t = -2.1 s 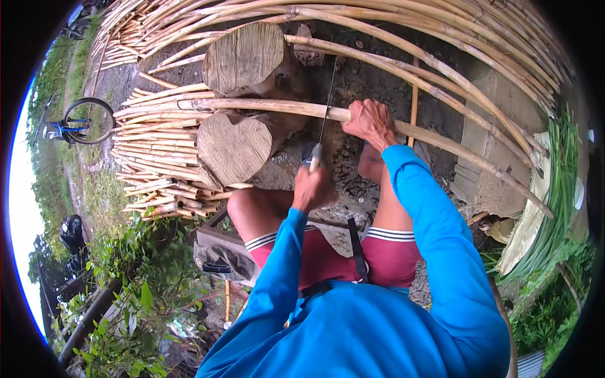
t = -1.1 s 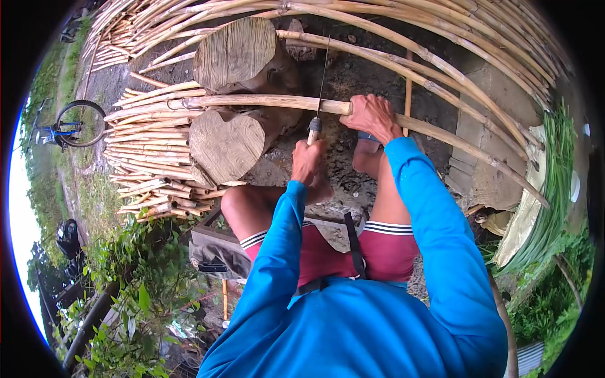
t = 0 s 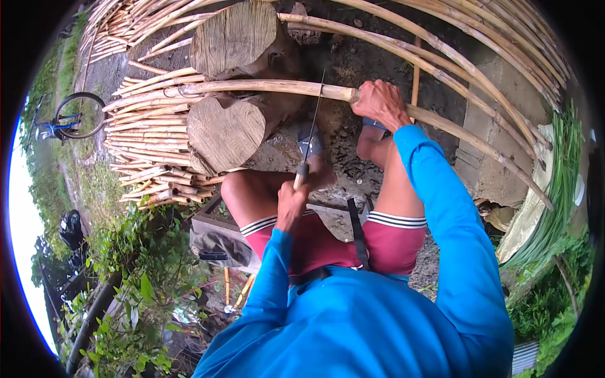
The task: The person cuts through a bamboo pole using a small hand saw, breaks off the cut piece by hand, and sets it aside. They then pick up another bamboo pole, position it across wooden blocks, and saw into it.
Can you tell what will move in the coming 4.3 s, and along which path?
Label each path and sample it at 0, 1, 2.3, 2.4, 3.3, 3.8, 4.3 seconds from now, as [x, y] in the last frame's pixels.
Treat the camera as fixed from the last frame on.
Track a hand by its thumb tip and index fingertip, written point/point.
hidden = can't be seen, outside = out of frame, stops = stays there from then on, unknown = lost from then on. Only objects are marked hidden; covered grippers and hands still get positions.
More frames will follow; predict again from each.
small hand saw with wooden handle: [305, 159] [313, 114] [310, 155] [320, 118] [308, 165] [300, 175] [305, 176]
long bamboo pole: [341, 93] [339, 94] [346, 104] stops
left hand: [309, 185]/[307, 191] [317, 145]/[316, 151] [311, 187]/[311, 185] [319, 163]/[319, 161] [311, 188]/[306, 196] [302, 198]/[297, 203] [306, 204]/[302, 207]
right hand: [360, 102]/[367, 96] [358, 102]/[365, 99] [366, 115]/[372, 110] [366, 114]/[372, 110] [363, 121]/[371, 116] [359, 124]/[368, 121] [365, 122]/[371, 116]

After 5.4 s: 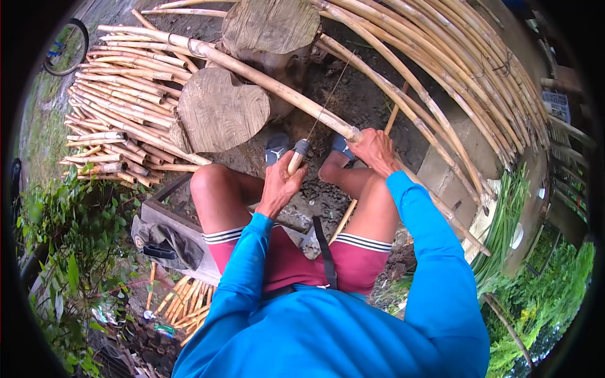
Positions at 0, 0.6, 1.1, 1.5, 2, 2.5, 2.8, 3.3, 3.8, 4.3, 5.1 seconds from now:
small hand saw with wooden handle: [307, 138] [306, 141] [318, 141] [321, 132] [319, 132] [319, 132] [317, 133] [318, 131] [323, 125] [310, 142] [301, 155]
left hand: [306, 167]/[298, 165] [306, 168]/[301, 164] [317, 166]/[305, 168] [321, 156]/[310, 157] [319, 157]/[308, 157] [316, 158]/[308, 162] [312, 159]/[303, 163] [312, 164]/[305, 162] [320, 150]/[308, 155] [305, 167]/[294, 171] [296, 184]/[290, 178]
right hand: [348, 144]/[362, 144] [347, 150]/[356, 156] [352, 145]/[358, 141] [352, 148]/[358, 148] [347, 147]/[359, 151] [347, 145]/[357, 147] [351, 141]/[358, 138] [350, 144]/[356, 141] [353, 142]/[358, 138] stops

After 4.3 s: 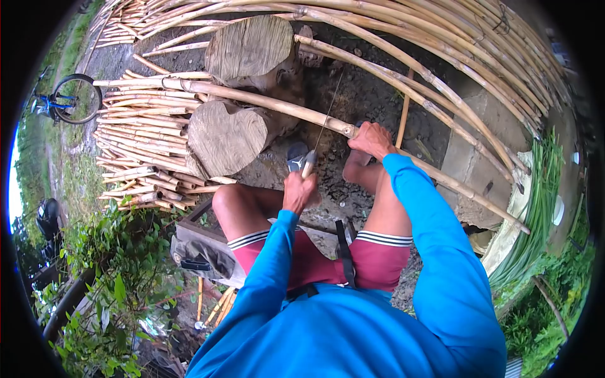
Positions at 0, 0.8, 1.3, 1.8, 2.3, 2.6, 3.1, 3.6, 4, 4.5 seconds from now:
small hand saw with wooden handle: [315, 148] [309, 162] [305, 173] [316, 137] [298, 181] [309, 149] [300, 184] [310, 150] [314, 140] [318, 138]
left hand: [313, 174]/[305, 179] [308, 191]/[303, 185] [307, 199]/[302, 194] [315, 165]/[309, 174] [300, 204]/[296, 203] [308, 185]/[301, 177] [300, 202]/[296, 201] [310, 183]/[304, 183] [315, 169]/[311, 168] [318, 174]/[319, 164]

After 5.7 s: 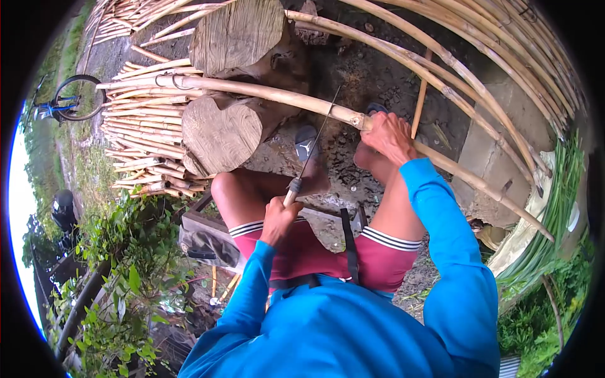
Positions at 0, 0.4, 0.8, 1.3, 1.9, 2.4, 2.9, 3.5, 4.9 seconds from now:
small hand saw with wooden handle: [300, 177] [298, 178] [302, 173] [306, 174] [304, 172] [297, 192] [303, 170] [300, 184] [319, 136]
long bamboo pole: [350, 116] [349, 116] [348, 117] [351, 118] [337, 116] [346, 114] stops
left hand: [301, 202]/[299, 199] [302, 199]/[300, 201] [301, 199]/[301, 194] [306, 202]/[298, 209] [304, 205]/[299, 200] [294, 214]/[289, 225] [301, 198]/[297, 201] [300, 216]/[298, 214] [320, 165]/[316, 171]
right hand: [369, 130]/[376, 125] [368, 130]/[375, 124] [368, 130]/[375, 123] [367, 132]/[378, 127] [352, 138]/[360, 138] [359, 133]/[370, 127] [362, 133]/[371, 128] [365, 126]/[374, 122] [354, 131]/[365, 122]

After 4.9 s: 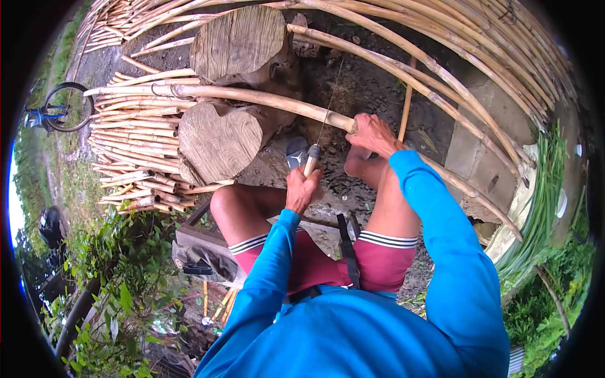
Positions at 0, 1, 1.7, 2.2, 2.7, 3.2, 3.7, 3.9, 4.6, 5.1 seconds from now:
small hand saw with wooden handle: [317, 143] [310, 160] [305, 174] [312, 149] [299, 186] [310, 151] [311, 147] [302, 179] [281, 177] [295, 173]
left hand: [319, 170]/[315, 177] [313, 188]/[307, 194] [309, 199]/[305, 206] [313, 178]/[303, 187] [304, 208]/[299, 209] [313, 180]/[303, 189] [313, 177]/[302, 179] [305, 204]/[298, 209] [291, 199]/[290, 205] [301, 199]/[298, 197]
right hand: [351, 136]/[360, 128] [356, 135]/[358, 130] [356, 135]/[358, 130] [356, 134]/[359, 129] [360, 133]/[362, 129] [360, 132]/[361, 127] [360, 133]/[363, 127] [358, 135]/[361, 129] [355, 140]/[363, 128] [350, 149]/[354, 149]

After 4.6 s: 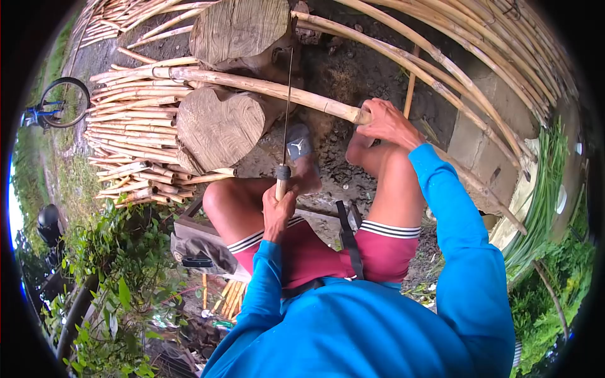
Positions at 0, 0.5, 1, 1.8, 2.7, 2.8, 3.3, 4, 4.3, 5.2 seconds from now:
small hand saw with wooden handle: [284, 163] [299, 159] [314, 137] [320, 119] [316, 130] [309, 145] [300, 171] [297, 176] [300, 167] [297, 174]
left hand: [295, 186]/[294, 193] [305, 186]/[301, 184] [317, 166]/[312, 176] [322, 150]/[315, 158] [315, 163]/[311, 169] [309, 174]/[306, 180] [305, 187]/[300, 194] [301, 198]/[297, 205] [303, 188]/[294, 196] [300, 202]/[295, 206]
right hand: [360, 127]/[368, 115] [356, 135]/[359, 135] [361, 127]/[367, 121] [361, 127]/[368, 119] [361, 129]/[366, 121] [362, 128]/[367, 120] stops

